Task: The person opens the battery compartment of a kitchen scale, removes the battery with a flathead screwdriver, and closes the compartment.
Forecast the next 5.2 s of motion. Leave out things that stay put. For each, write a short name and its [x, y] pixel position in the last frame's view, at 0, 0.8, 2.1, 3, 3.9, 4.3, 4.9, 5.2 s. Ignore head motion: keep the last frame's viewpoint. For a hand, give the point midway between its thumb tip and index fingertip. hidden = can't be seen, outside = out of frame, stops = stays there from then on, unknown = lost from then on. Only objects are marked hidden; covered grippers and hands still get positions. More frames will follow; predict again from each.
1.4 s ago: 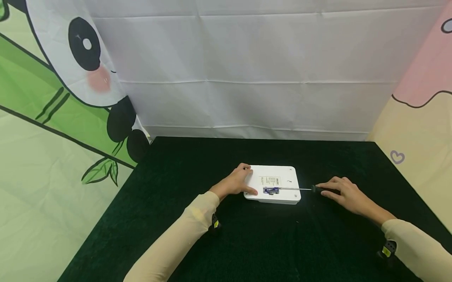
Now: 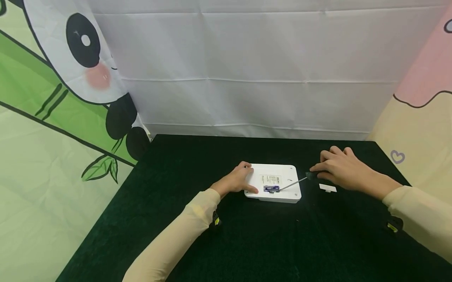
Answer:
black-handled flathead screwdriver: [308, 177] [308, 160] [299, 182] [300, 182] [300, 184] [299, 184] [306, 177] [321, 168]
right hand: [308, 174] [301, 165] [311, 182] [311, 184] [312, 188] [312, 188] [322, 181] [338, 173]

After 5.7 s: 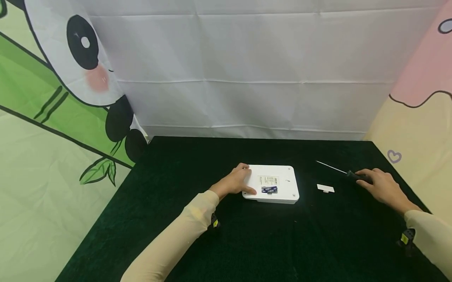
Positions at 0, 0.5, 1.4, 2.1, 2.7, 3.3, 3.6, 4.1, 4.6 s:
small blue battery: [269, 188] [269, 188] [269, 188] [269, 188] [269, 185] [274, 183] [287, 178] [323, 184] [340, 195]
right hand: [349, 178] [346, 183] [325, 173] [278, 181] [270, 186] [272, 183] [286, 178] [323, 185] [340, 196]

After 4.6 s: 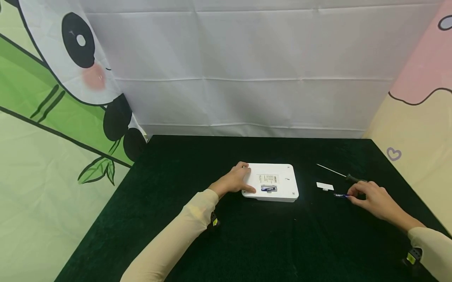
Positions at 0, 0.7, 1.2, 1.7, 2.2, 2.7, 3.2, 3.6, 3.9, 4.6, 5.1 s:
small blue battery: [268, 189] [268, 189] [268, 189] [267, 190] [267, 190] [268, 189] [267, 188] [268, 190] [284, 182] [338, 188] [342, 198]
right hand: [342, 196] [333, 192] [286, 182] [266, 188] [265, 190] [266, 189] [266, 190] [267, 190] [283, 183] [338, 189] [341, 200]

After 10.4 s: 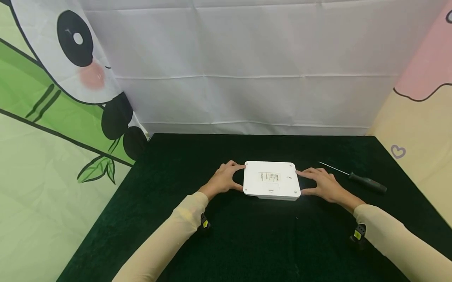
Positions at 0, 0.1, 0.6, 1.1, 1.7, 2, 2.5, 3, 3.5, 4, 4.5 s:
white kitchen scale: [272, 180] [272, 180] [273, 178] [275, 174] [274, 174] [273, 175] [272, 171] [270, 174] stops
white battery compartment cover: [271, 187] [271, 187] [272, 182] [273, 173] hidden hidden hidden hidden hidden hidden hidden
left hand: [239, 176] [239, 176] [239, 176] [239, 173] [238, 170] [238, 168] [239, 164] [240, 171] [238, 167] [243, 160] [240, 162]
right hand: [292, 181] [292, 181] [293, 179] [295, 174] [297, 173] [295, 173] [293, 168] [287, 176] [285, 178] stops

